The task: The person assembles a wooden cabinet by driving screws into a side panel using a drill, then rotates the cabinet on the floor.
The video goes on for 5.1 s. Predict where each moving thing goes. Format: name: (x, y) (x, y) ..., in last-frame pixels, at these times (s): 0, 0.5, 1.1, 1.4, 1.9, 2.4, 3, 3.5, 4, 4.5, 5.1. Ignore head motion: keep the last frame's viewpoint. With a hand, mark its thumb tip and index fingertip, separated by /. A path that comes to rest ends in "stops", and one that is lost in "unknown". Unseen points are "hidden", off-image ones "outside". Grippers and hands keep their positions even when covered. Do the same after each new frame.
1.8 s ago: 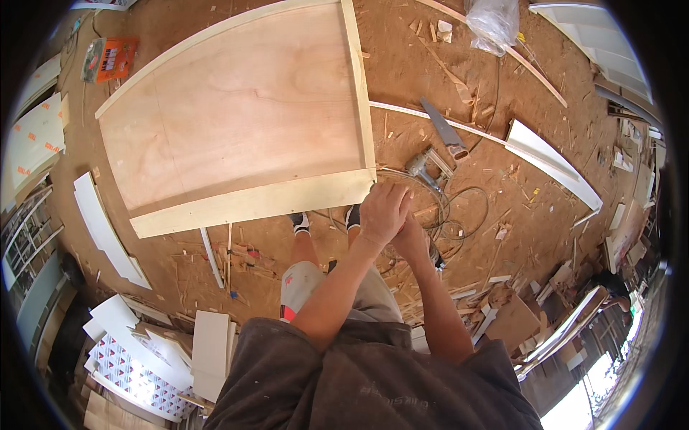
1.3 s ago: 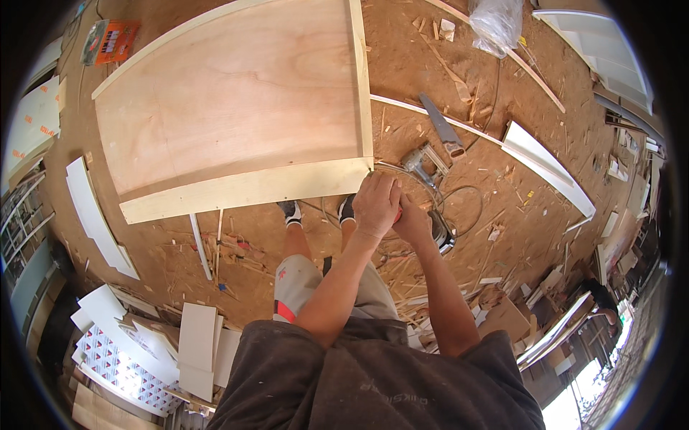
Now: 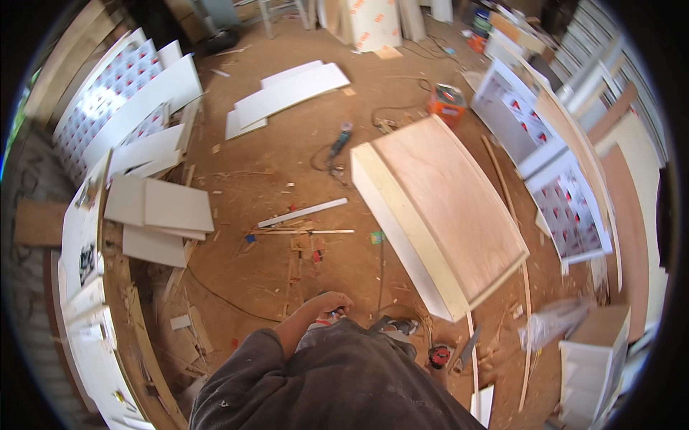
red and black cordless drill: (439, 356) (369, 289) (310, 218) (288, 189) (225, 186) (175, 184) (89, 203) (83, 197) hidden hidden hidden
left hand: (350, 303)/(353, 305) (226, 314)/(227, 314) (211, 292)/(212, 290) (168, 248)/(168, 246) (89, 189)/(88, 187) (93, 206)/(90, 207) (102, 214)/(99, 215) (100, 216)/(101, 220) (106, 198)/(105, 201) (217, 161)/(221, 158) (298, 193)/(299, 194)
right hand: (428, 361)/(428, 365) (352, 292)/(357, 292) (303, 232)/(308, 230) (287, 198)/(293, 196) (234, 195)/(241, 191) (171, 192)/(179, 186) (90, 207)/(85, 205) (85, 203)/(84, 201) (236, 241)/(245, 244) (275, 275)/(280, 278) (289, 311)/(292, 317)

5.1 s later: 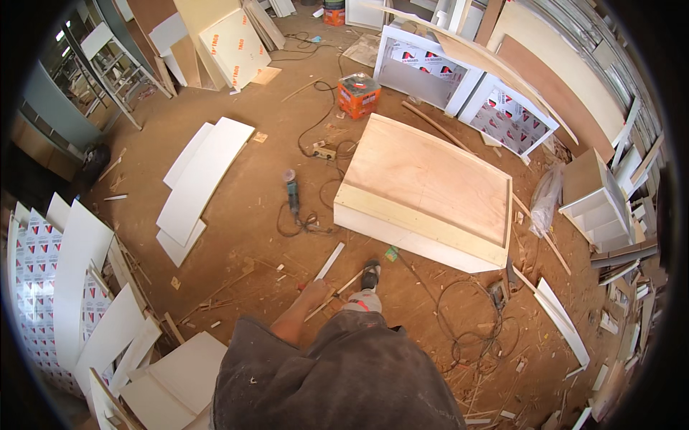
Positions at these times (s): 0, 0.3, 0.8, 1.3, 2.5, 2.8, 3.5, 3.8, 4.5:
left hand: (330, 289)/(326, 287) (344, 236)/(342, 239) (333, 238)/(332, 243) (551, 135)/(547, 141) (656, 173)/(656, 167) (503, 166)/(496, 169) (430, 226)/(427, 219) (431, 222)/(427, 215) (434, 219)/(428, 214)
right hand: (418, 373)/(419, 373) (464, 282)/(465, 279) (459, 292)/(461, 290) (478, 291)/(480, 291) (501, 288)/(500, 290) (486, 290)/(484, 291) (454, 314)/(452, 319) (449, 288)/(444, 291) (463, 237)/(456, 234)

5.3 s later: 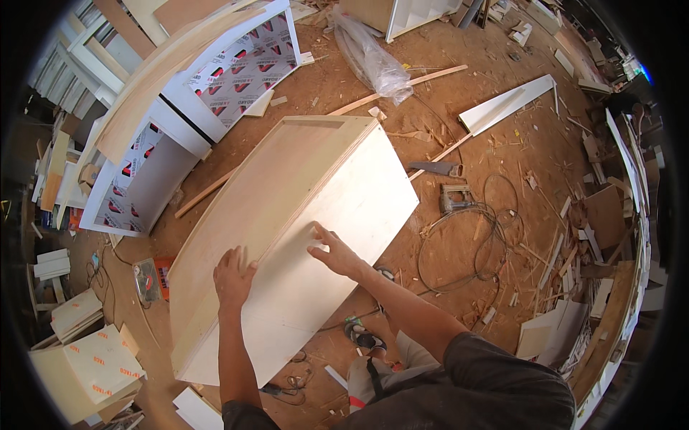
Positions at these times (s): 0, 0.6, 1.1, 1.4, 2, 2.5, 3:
plywood cabinet: (285, 236) (269, 209) (252, 194) (241, 189) (233, 189) (213, 199) (213, 199)
left hand: (255, 263)/(237, 248) (205, 209)/(191, 212) (176, 175)/(170, 183) (167, 167)/(161, 175) (172, 176)/(161, 171) (208, 305)/(199, 300) (294, 317)/(296, 318)
right hand: (307, 248)/(316, 221) (358, 205)/(361, 188) (419, 284)/(426, 277) (364, 266)/(372, 262) (380, 277)/(388, 272) (387, 253)/(389, 252) (453, 240)/(452, 238)

